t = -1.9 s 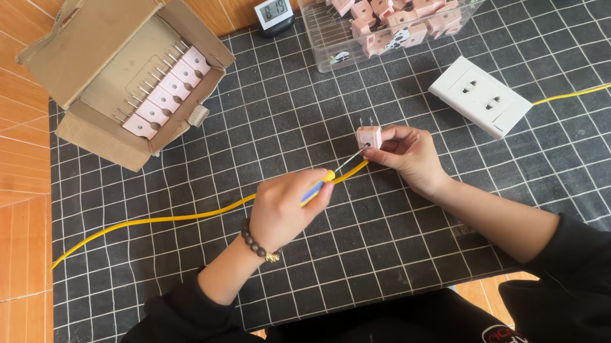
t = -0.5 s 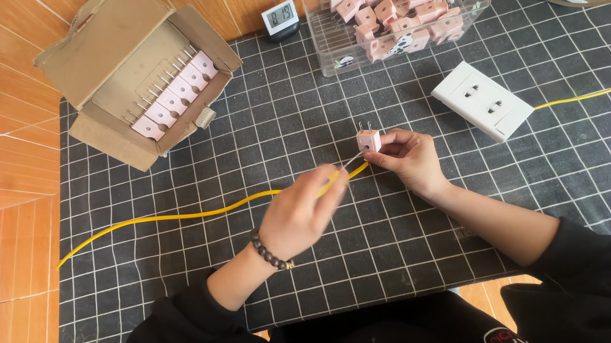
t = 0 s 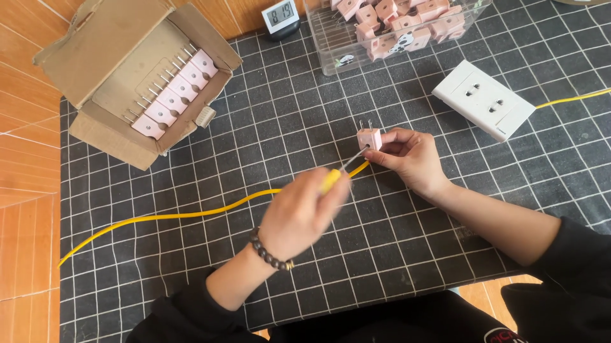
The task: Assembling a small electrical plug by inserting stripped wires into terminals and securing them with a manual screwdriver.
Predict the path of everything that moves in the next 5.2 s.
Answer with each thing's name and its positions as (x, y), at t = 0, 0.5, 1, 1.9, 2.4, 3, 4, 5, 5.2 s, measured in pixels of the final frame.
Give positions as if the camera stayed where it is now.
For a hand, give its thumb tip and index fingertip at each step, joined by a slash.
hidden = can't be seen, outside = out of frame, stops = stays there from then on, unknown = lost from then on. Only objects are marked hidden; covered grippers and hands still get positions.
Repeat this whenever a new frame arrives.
yellow and blue screwdriver: (333, 176) (331, 177) (333, 174) (331, 175) (333, 162) (289, 160) stops
pink plug with yellow cable: (369, 139) (368, 140) (368, 139) (372, 138) (370, 140) (373, 151) (341, 177) (336, 174) (336, 177)
white socket box with yellow cable: (484, 99) (484, 99) (484, 99) (484, 99) (484, 99) (484, 99) (484, 99) (374, 174) (361, 185)
left hand: (341, 191)/(344, 178) (336, 186)/(341, 175) (336, 185)/(333, 170) (328, 178)/(326, 171) (320, 174)/(329, 165) (369, 247)/(378, 235) (339, 183)/(337, 170) (339, 180)/(333, 163) (342, 185)/(335, 166)
right hand: (362, 156)/(370, 144) (362, 156)/(368, 144) (362, 156)/(369, 144) (364, 154)/(368, 141) (364, 158)/(373, 147) (385, 154)/(364, 125) (417, 125)/(474, 59) (380, 200)/(370, 144) (360, 214)/(354, 159)

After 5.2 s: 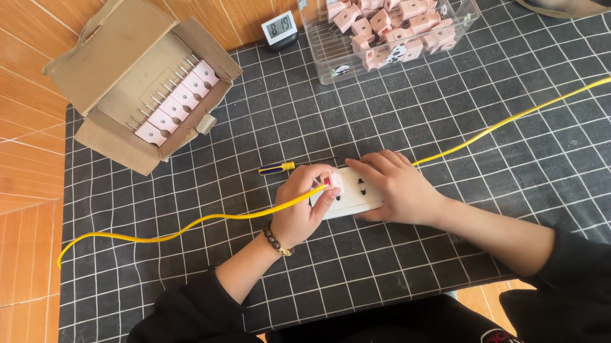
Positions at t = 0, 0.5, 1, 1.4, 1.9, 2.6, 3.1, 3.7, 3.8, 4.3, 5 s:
white socket box with yellow cable: (355, 189) (355, 187) (351, 175) stops
left hand: (338, 190)/(330, 171) (342, 194)/(334, 178) (338, 204)/(330, 157) stops
right hand: (356, 218)/(350, 165) (354, 219)/(348, 162) (356, 208)/(350, 148) (357, 206)/(347, 155) (355, 206)/(344, 157) (356, 205)/(345, 151) (355, 206)/(345, 152) (356, 205)/(346, 157) (357, 205)/(346, 156) (356, 205)/(345, 158) (357, 206)/(345, 150)

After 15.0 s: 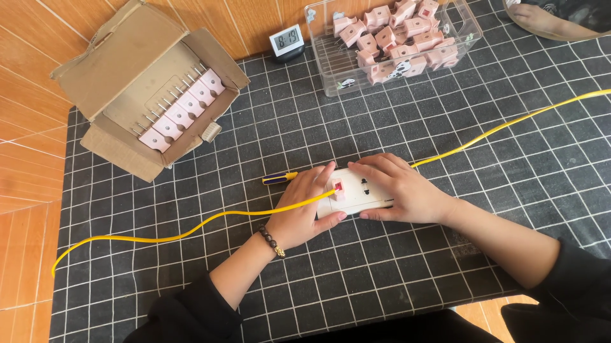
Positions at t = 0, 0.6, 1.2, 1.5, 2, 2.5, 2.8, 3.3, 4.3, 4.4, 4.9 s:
pink plug with yellow cable: (338, 190) (335, 195) (323, 186) (345, 200) (355, 199) (357, 194) (359, 187) stops
white socket box with yellow cable: (354, 190) (354, 194) (352, 196) (351, 198) (350, 206) (352, 202) (352, 193) stops
left hand: (342, 215)/(338, 167) (342, 208)/(341, 177) (318, 190)/(324, 180) (349, 211)/(348, 192) (362, 213)/(352, 194) (352, 222)/(354, 184) (346, 219)/(338, 166) (345, 218)/(335, 163) (347, 219)/(340, 172) stops
right hand: (360, 218)/(351, 168) (363, 222)/(355, 162) (362, 224)/(356, 165) (356, 227)/(352, 165) (354, 236)/(347, 178) (355, 226)/(350, 177) (359, 220)/(357, 157) (358, 220)/(355, 160) (357, 219)/(351, 171) stops

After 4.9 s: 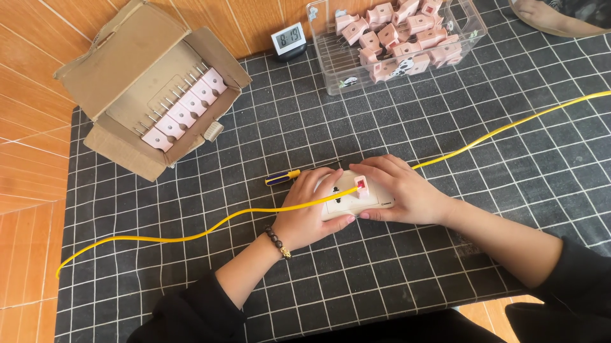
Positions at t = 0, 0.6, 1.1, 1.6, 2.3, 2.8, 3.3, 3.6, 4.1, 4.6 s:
right hand: (359, 219)/(353, 169) (359, 220)/(354, 166) (359, 219)/(353, 170) (359, 219)/(353, 164) (359, 219)/(354, 169) (359, 219)/(353, 170) (362, 220)/(358, 157) (359, 219)/(353, 168) stops

